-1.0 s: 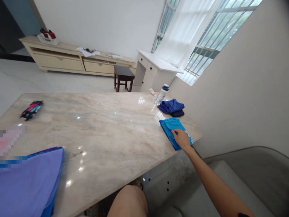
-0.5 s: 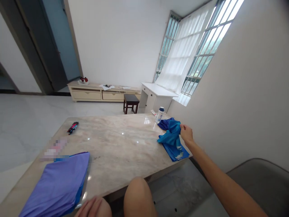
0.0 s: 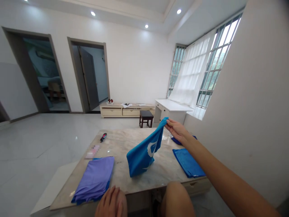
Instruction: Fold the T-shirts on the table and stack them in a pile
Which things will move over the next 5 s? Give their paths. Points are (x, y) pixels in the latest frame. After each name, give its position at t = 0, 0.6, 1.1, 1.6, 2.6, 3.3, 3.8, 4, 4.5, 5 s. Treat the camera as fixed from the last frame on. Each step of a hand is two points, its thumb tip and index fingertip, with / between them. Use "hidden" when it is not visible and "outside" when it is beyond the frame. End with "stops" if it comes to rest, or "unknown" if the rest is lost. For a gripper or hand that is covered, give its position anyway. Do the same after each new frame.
turquoise T-shirt with white print: (144, 154) (140, 154) (149, 140) (143, 156) (141, 172) (142, 177) (147, 174) (148, 175) (153, 175) (151, 176)
left hand: (119, 196)/(120, 186) (134, 148)/(133, 150) (126, 136)/(127, 136) (129, 161)/(131, 160) (126, 179)/(123, 178) (126, 156)/(121, 159) (121, 161)/(121, 161) (119, 161)/(118, 159) (132, 162)/(130, 158) (129, 163)/(126, 162)
right hand: (164, 120)/(166, 119) (158, 128)/(160, 127) (167, 125)/(167, 124) (161, 157)/(159, 159) (156, 175)/(158, 174) (153, 162)/(157, 160) (169, 156)/(168, 154) (170, 160)/(172, 155) (178, 157)/(179, 154) (167, 162)/(167, 160)

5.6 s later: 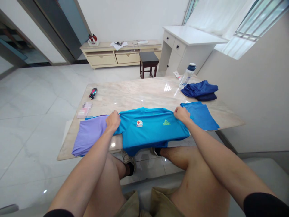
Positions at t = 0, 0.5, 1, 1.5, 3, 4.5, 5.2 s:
turquoise T-shirt with white print: (152, 129) (151, 129) (151, 130) (152, 129) (143, 135) (135, 122) (140, 121)
left hand: (119, 115)/(118, 115) (126, 115)/(124, 115) (130, 118)/(125, 119) (128, 117)/(127, 117) (114, 129)/(116, 127) (101, 104)/(93, 106) (112, 106)/(113, 103)
right hand: (175, 114)/(175, 113) (183, 112)/(181, 109) (177, 117)/(180, 117) (194, 113)/(196, 111) (169, 114)/(169, 114) (161, 97)/(163, 97) (164, 97)/(165, 94)

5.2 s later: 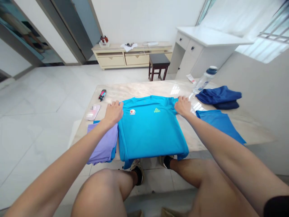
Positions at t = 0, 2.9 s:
left hand: (122, 110)/(123, 106) (109, 109)/(106, 110)
right hand: (178, 102)/(178, 98) (195, 112)/(197, 112)

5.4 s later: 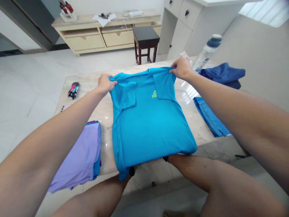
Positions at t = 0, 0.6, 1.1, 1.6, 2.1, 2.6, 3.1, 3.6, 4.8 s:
turquoise T-shirt with white print: (149, 121) (156, 134) (158, 142) (156, 137) (155, 137) (149, 142) (132, 151) (136, 143) (136, 139)
right hand: (166, 69)/(168, 68) (194, 102)/(188, 100) (203, 139)/(197, 138) (201, 141)/(196, 142) (179, 130)/(188, 132) (172, 126)/(175, 122) (119, 137)/(120, 130) (141, 125)/(134, 117) (158, 108)/(156, 109)

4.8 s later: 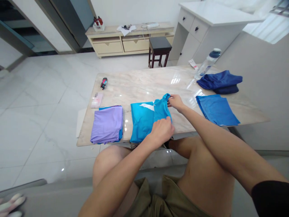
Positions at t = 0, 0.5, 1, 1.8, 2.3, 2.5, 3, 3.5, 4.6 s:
turquoise T-shirt with white print: (148, 119) (161, 120) (159, 111) stops
left hand: (171, 125)/(168, 124) (137, 110)/(131, 109) (136, 105)/(134, 105) (134, 117)/(130, 120) (137, 114)/(135, 117) (141, 118)/(138, 120) (140, 120)/(136, 120) (140, 115)/(135, 117) (138, 117)/(136, 120)
right hand: (166, 99)/(165, 100) (180, 107)/(185, 110) (183, 101)/(184, 99) (187, 115)/(192, 118) (184, 110)/(187, 111) (181, 113)/(185, 115) (184, 119)/(188, 119) (182, 112)/(189, 115) (183, 115)/(189, 116)

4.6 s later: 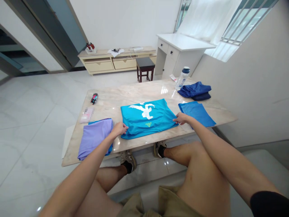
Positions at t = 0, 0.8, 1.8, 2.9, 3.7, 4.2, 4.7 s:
left hand: (128, 128)/(126, 131) (127, 134)/(129, 136) (136, 129)/(136, 121) (131, 134)/(134, 132) (132, 134)/(133, 130) (131, 135)/(133, 130) (141, 125)/(142, 119)
right hand: (169, 122)/(174, 122) (165, 128)/(165, 129) (161, 121)/(163, 119) (168, 110)/(169, 111) (171, 117)/(176, 118) (176, 131)/(183, 129) (159, 121)/(157, 115)

